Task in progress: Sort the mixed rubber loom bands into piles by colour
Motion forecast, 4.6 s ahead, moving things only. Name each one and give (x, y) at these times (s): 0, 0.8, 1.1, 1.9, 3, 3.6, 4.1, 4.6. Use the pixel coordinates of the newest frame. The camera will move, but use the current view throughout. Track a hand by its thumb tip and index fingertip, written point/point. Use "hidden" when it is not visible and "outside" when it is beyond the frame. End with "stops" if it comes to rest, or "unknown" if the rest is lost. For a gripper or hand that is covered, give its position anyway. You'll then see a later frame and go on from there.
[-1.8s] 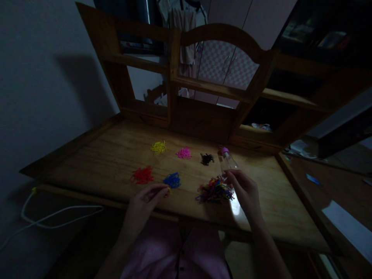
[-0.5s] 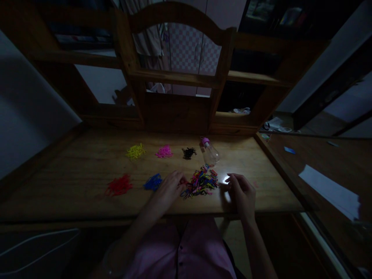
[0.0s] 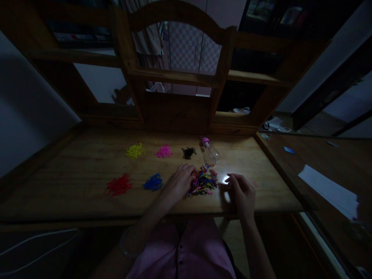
small bunch of red loom bands: (194, 175) (192, 173) (195, 172) (198, 170) (196, 162) (128, 145) (102, 178) hidden
left hand: (193, 176)/(197, 176) (194, 169)/(194, 171) (197, 174)/(198, 175) (200, 173)/(202, 174) (190, 162)/(197, 158) (118, 146)/(125, 139) (92, 173)/(99, 167) unknown

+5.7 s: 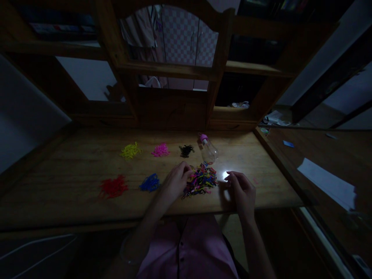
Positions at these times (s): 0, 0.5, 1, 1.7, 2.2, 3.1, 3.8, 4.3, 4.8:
red loom bands: hidden hidden hidden hidden hidden (195, 184) (198, 185) (192, 187) (174, 192)
left hand: (192, 171)/(191, 173) (151, 162)/(148, 165) (149, 156)/(145, 158) (182, 187)/(182, 194) (185, 181)/(187, 181) (195, 184)/(196, 184) (197, 190)/(196, 189) (191, 191)/(189, 192) (169, 188)/(171, 190)
right hand: (233, 175)/(229, 174) (232, 175)/(229, 174) (232, 175)/(228, 174) (217, 172)/(215, 173) (210, 174)/(210, 174) (202, 186)/(199, 180) (205, 188)/(201, 182) (200, 192)/(195, 185) (181, 197)/(176, 192)

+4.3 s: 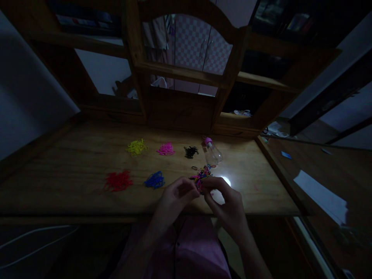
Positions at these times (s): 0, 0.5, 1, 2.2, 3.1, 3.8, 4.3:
red loom bands: (199, 187) (182, 190) (114, 183) hidden hidden hidden hidden
left hand: (199, 190)/(196, 191) (177, 186)/(179, 188) (76, 188)/(73, 184) (196, 165)/(195, 165) (191, 173)/(190, 173) (206, 172)/(203, 170) (205, 167)/(203, 168)
right hand: (207, 192)/(203, 185) (189, 196)/(185, 190) (124, 185)/(118, 182) (226, 181)/(224, 179) stops

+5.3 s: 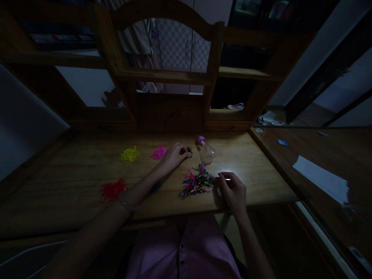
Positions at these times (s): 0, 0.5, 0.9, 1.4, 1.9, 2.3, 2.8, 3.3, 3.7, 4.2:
left hand: (190, 154)/(188, 154) (195, 166)/(195, 166) (187, 175)/(191, 175) (191, 175)/(191, 176) (183, 160)/(186, 160) (189, 162)/(191, 162) (193, 168)/(193, 170) (193, 173)/(197, 173) (187, 151)/(188, 153) (192, 183)/(194, 181)
right hand: (222, 177)/(220, 176) (222, 176)/(220, 176) (222, 177)/(219, 176) (221, 177)/(219, 177) (221, 177)/(219, 176) (222, 177)/(219, 176) (221, 176)/(219, 177) (221, 177)/(219, 177) (221, 177)/(219, 177) (213, 187)/(213, 189)

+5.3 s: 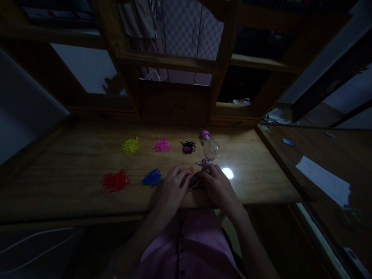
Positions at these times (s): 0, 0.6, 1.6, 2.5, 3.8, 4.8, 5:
small bunch of black loom bands: hidden hidden hidden (207, 171) (205, 170) (188, 160) (189, 150)
left hand: (190, 176)/(193, 176) (192, 172)/(195, 172) (204, 172)/(205, 168) (196, 165)/(195, 165) (149, 173)/(147, 173) (120, 155)/(120, 150) (124, 172)/(126, 168)
right hand: (206, 179)/(197, 175) (212, 170)/(209, 168) (209, 171)/(208, 169) (210, 173)/(211, 171) (206, 174)/(215, 174) (193, 160)/(195, 157) (190, 153)/(192, 150)

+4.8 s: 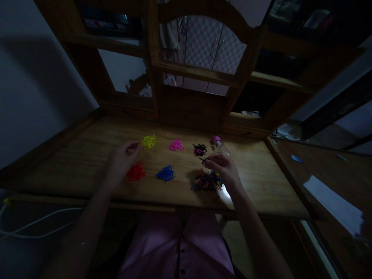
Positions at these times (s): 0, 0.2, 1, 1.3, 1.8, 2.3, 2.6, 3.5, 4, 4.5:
pink loom bands: (199, 151) (199, 151) (199, 150) (199, 150) (200, 150) (197, 157) (200, 158) (212, 144) (216, 144) (213, 147)
small bunch of black loom bands: (203, 160) (204, 152) hidden hidden hidden hidden hidden hidden hidden hidden
left hand: (142, 148)/(142, 144) (146, 163)/(147, 160) (188, 185)/(192, 185) (188, 184)/(191, 184) (186, 183)/(189, 182) (193, 161)/(194, 156) (198, 161)/(197, 156) (200, 149)/(201, 145) (195, 161)/(197, 160) (193, 148)/(194, 148)
right hand: (209, 161)/(210, 159) (205, 154)/(206, 152) (200, 152)/(200, 150) (199, 152)/(198, 151) (200, 150)/(201, 149) (200, 159)/(200, 157) (202, 162)/(202, 158) (212, 146)/(210, 146) (216, 146)/(213, 146) (215, 148)/(212, 149)

